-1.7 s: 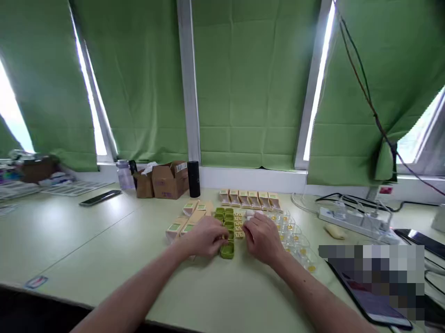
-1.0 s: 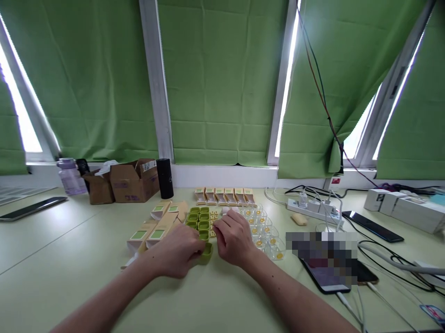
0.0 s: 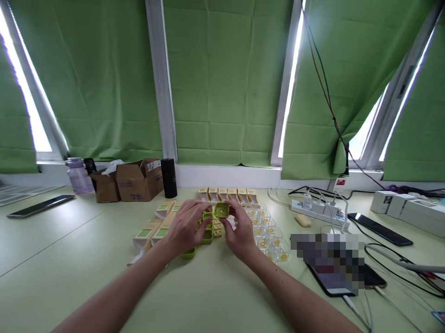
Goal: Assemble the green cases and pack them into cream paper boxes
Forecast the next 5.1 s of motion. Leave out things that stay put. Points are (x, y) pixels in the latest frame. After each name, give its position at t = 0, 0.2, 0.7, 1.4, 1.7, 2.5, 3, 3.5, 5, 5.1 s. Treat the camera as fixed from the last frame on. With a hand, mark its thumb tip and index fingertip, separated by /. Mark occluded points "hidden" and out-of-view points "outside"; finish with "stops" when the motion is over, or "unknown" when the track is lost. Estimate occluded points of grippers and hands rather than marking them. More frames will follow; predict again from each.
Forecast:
green square case base: (222, 210) (219, 206) (218, 213) (215, 211) (214, 213) (217, 214) (217, 214) (216, 215) (205, 202) (203, 201)
left hand: (208, 217)/(213, 208) (210, 214)/(212, 201) (211, 221)/(215, 206) (209, 215)/(211, 215) (206, 211)/(207, 224) (212, 221)/(209, 234) (210, 222)/(213, 209) (213, 222)/(220, 207) (199, 202)/(205, 196) (199, 202)/(204, 195)
right hand: (224, 219)/(224, 203) (221, 214)/(221, 198) (223, 221)/(222, 205) (225, 220)/(221, 206) (222, 222)/(218, 207) (223, 216)/(221, 208) (224, 217)/(223, 210) (222, 215)/(220, 210) (227, 240)/(222, 242) (226, 234)/(221, 238)

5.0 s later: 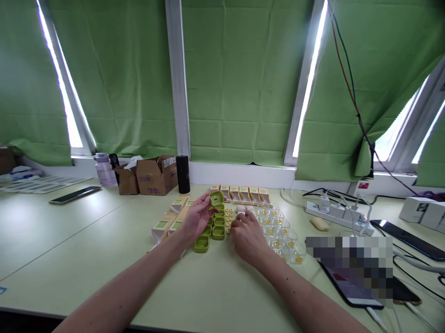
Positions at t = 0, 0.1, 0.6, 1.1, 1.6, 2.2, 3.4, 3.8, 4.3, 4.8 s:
green square case base: (217, 198) (216, 198) (216, 199) (218, 201) (219, 202) (225, 208) (228, 215) (229, 215) (227, 211) (230, 212)
small yellow plastic key piece: hidden hidden (229, 213) (235, 208) (237, 208) (236, 211) (233, 214) (231, 213) (228, 212) (226, 211)
left hand: (212, 198)/(217, 192) (212, 198)/(216, 192) (212, 200)/(215, 191) (214, 203)/(218, 193) (215, 204)/(219, 195) (226, 218)/(224, 201) (232, 227)/(228, 208) (232, 227)/(228, 208) (228, 221)/(225, 204) (225, 214)/(225, 205)
right hand: (237, 236)/(233, 239) (237, 231)/(232, 235) (233, 217)/(229, 218) (238, 206)/(236, 210) (240, 205)/(240, 213) (235, 212)/(237, 209) (237, 215)/(232, 216) (235, 215)/(231, 218) (237, 220)/(230, 207) (235, 220)/(230, 205)

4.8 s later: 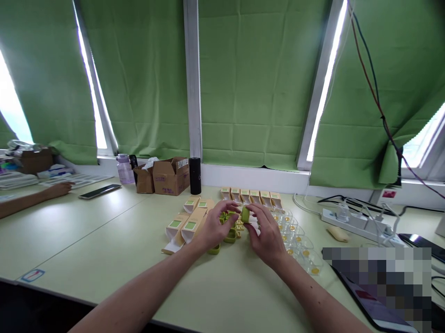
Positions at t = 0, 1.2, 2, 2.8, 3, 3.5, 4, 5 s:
left hand: (239, 216)/(239, 207) (239, 217)/(237, 221) (240, 215)/(235, 220) (231, 211)/(234, 205) (238, 222)/(240, 204) (240, 222)/(242, 208) stops
right hand: (249, 222)/(245, 207) (250, 223)/(244, 210) (251, 223)/(244, 210) (252, 223)/(245, 206) (250, 223)/(246, 204) (249, 223)/(243, 215) (249, 223)/(240, 215) (248, 223)/(239, 216)

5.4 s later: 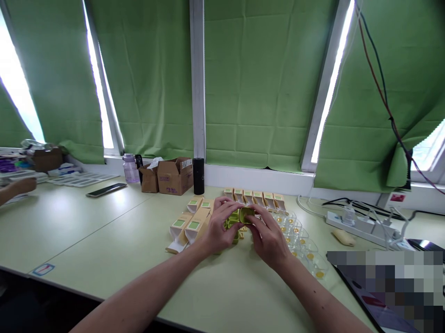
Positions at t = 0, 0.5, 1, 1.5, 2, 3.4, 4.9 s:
green square case base: (247, 216) (246, 215) (247, 214) (243, 213) (248, 214) (236, 204) (236, 196)
small white rounded figure: hidden hidden hidden hidden (260, 247) (258, 246) (258, 212)
left hand: (242, 222)/(245, 208) (243, 221)/(245, 208) (244, 220)/(245, 207) (239, 211)/(236, 225) (237, 214)/(239, 210) (239, 214)/(234, 198) (238, 199)/(237, 194)
right hand: (252, 223)/(243, 217) (252, 222)/(241, 216) (253, 225)/(250, 209) (253, 224)/(245, 208) (250, 221)/(250, 207) (264, 243)/(263, 242) (257, 213)/(256, 206)

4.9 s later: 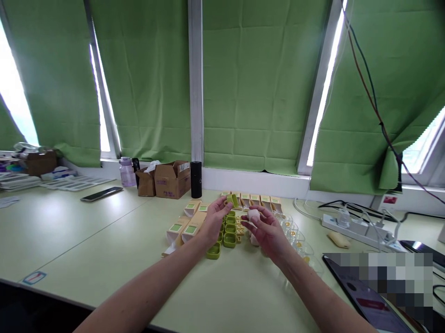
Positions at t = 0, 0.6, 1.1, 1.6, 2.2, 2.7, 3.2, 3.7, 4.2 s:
green square case base: (233, 200) (233, 209) (238, 215) (241, 218) (243, 218) (242, 217) (240, 213) (240, 217) (239, 217)
small white rounded figure: (254, 216) (255, 216) (249, 217) (249, 219) (251, 219) (248, 219) (245, 216) (245, 221) (244, 221)
left hand: (234, 203)/(234, 198) (236, 212)/(236, 203) (242, 220)/(242, 209) (244, 222)/(243, 210) (247, 229)/(245, 210) (243, 226)/(245, 208) (242, 222)/(242, 205) (245, 222)/(247, 208) (245, 221)/(247, 210)
right hand: (253, 216)/(252, 210) (251, 215)/(252, 212) (247, 218)/(247, 213) (247, 217)/(246, 217) (248, 217)/(245, 212) (247, 217)/(246, 219) (244, 222)/(244, 219) (248, 227)/(242, 214) (247, 225)/(239, 215)

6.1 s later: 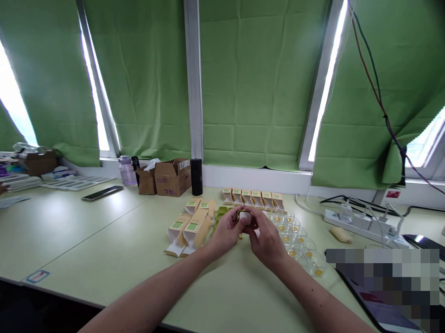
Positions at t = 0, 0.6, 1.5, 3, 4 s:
green square case base: (244, 216) (247, 212) (242, 208) (226, 198) (228, 200)
small white rounded figure: (245, 217) (245, 215) (244, 211) (230, 200) (232, 204)
left hand: (248, 219)/(249, 207) (238, 218)/(244, 202) (242, 208)/(243, 212) (226, 198)/(229, 202) (230, 200)/(233, 205)
right hand: (252, 224)/(245, 209) (256, 207)/(252, 211) (256, 205)/(254, 215) (256, 213)/(254, 206) (241, 226)/(248, 207)

